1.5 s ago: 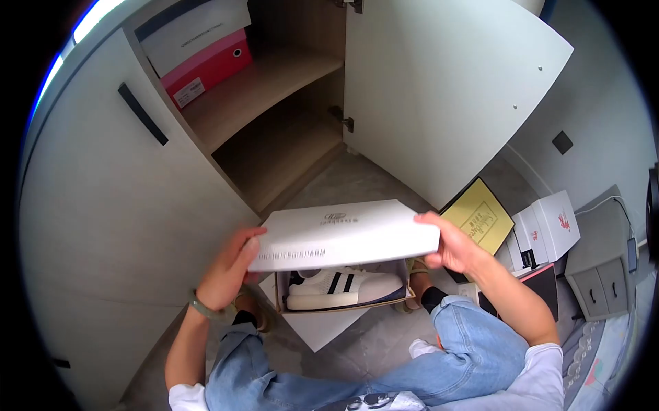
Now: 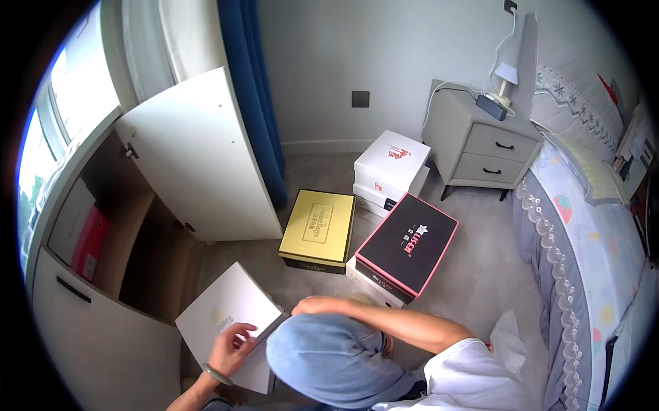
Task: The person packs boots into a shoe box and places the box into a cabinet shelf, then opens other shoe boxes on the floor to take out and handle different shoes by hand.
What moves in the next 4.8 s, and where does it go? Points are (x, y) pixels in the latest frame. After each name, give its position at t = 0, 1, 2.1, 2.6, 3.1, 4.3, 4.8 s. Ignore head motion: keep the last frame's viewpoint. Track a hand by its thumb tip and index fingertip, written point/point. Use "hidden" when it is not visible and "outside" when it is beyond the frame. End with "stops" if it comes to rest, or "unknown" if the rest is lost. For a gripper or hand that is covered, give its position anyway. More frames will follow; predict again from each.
white shoe box lid with gold logo: (229, 322) (229, 299) stops
black shoe box with pink trim: (408, 245) (394, 248) (325, 229) stops
left hand: (253, 341)/(254, 333) (362, 262)/(355, 249) (309, 251)/(294, 234) (322, 266)/(305, 235) stops
right hand: (297, 324)/(304, 324) (407, 252)/(419, 247) (379, 228)/(380, 223) (408, 169)/(408, 180) (411, 132)/(410, 137) (410, 181)/(413, 202) (412, 174)/(418, 188)

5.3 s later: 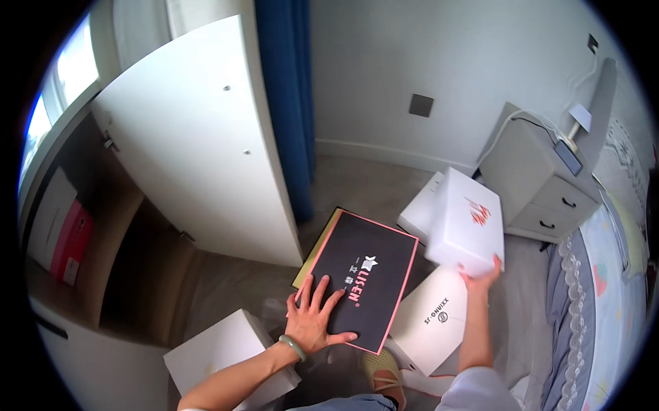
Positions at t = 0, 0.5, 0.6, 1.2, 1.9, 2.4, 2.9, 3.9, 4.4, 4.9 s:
white shoe box with red calligraphy: (465, 223) (402, 277) (337, 316) (183, 349) (195, 340) (194, 346) (189, 345) (192, 350) (210, 375) (210, 375)
white shoe box lid with black label: (422, 211) (422, 211) (422, 211) (422, 211) (441, 209) (439, 211) (440, 209) (489, 267) (499, 311) (471, 321)
plain white shoe box base: hidden hidden hidden (427, 240) (427, 240) (422, 239) (416, 232) (468, 286) (457, 363) (444, 387)
left hand: (355, 338)/(338, 292) (237, 285)/(282, 259) (166, 310)/(222, 279) (142, 382)/(136, 373) (157, 303)/(150, 287) (157, 307)/(151, 292) (158, 309)/(153, 295) (161, 310)/(159, 299) (451, 341)/(443, 313) (434, 349)/(417, 347)
right hand: (496, 253)/(486, 246) (501, 294)/(478, 276) (471, 291)/(442, 277) (397, 258)/(400, 246) (456, 231)/(449, 246) (449, 234)/(451, 241) (445, 236)/(435, 239) (510, 326)/(499, 321) (481, 374)/(466, 364) (475, 384)/(462, 384)

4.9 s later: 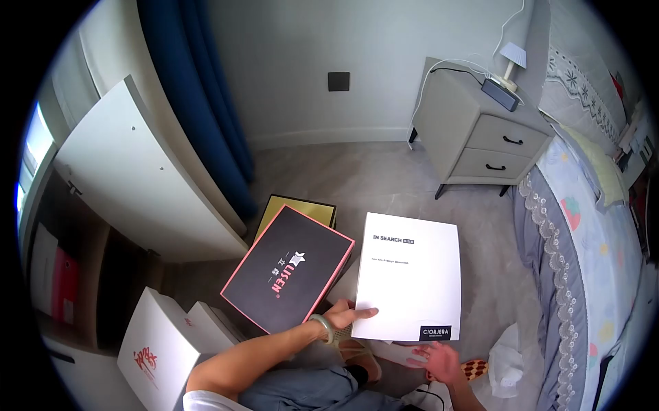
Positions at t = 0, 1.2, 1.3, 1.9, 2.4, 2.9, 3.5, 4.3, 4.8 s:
white shoe box lid with black label: (409, 276) (427, 229) (431, 227) (433, 227) (433, 229) (478, 248) (478, 277) (483, 282) (487, 285)
plain white shoe box base: (396, 348) (404, 284) stops
silver and white sneaker: hidden (396, 294) (396, 294) (396, 294) (396, 294) (396, 294) (396, 294) (407, 296) (379, 280)
left hand: (376, 310)/(367, 312) (348, 229)/(376, 249) (337, 227)/(371, 248) (338, 229)/(373, 251) (340, 232)/(373, 257) (339, 232)/(372, 253) (335, 229)/(363, 249) (356, 343)/(371, 331) (368, 310)/(365, 280)
right hand: (439, 342)/(425, 344) (484, 230)/(475, 235) (484, 227)/(478, 233) (488, 230)/(483, 236) (486, 233)/(480, 239) (515, 265)/(506, 260) (482, 295)/(495, 287) (450, 292)/(473, 260) (468, 279)/(450, 253)

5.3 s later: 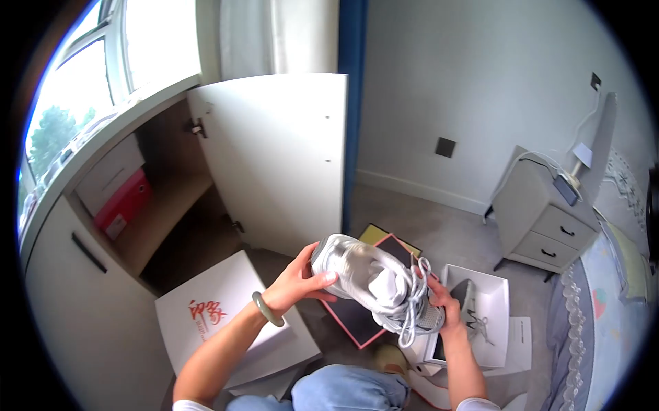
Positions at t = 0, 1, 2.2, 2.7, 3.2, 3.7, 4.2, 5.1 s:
silver and white sneaker: (377, 284) (287, 279) (223, 258) (239, 262) (240, 265) (247, 267) (343, 271) (353, 285)
left hand: (337, 278)/(329, 245) (323, 335)/(225, 323) (240, 284)/(252, 270) (246, 282)/(269, 273) (247, 279)/(268, 272) (256, 285)/(274, 275) (343, 319)/(339, 297) (353, 342)/(341, 305)
right hand: (437, 299)/(417, 269) (316, 338)/(328, 301) (292, 298)/(287, 291) (299, 298)/(302, 301) (313, 291)/(297, 298) (294, 311)/(302, 309) (349, 332)/(358, 338) (376, 332)/(390, 300)

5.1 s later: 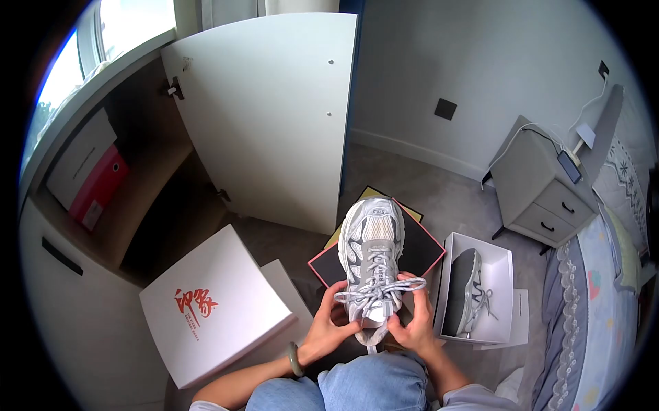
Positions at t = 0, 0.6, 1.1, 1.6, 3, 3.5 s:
silver and white sneaker: (372, 267) (374, 266) (391, 266) (391, 276) (367, 269) (374, 274)
left hand: (363, 324)/(346, 283) (362, 325)/(344, 280) (361, 324)/(346, 280) (356, 320)/(343, 275) (351, 325)/(348, 290) (347, 326)/(350, 297)
right hand: (389, 314)/(404, 277) (404, 304)/(409, 283) (418, 300)/(424, 278) (419, 295)/(421, 280) (395, 315)/(404, 289) (486, 300)/(490, 304)

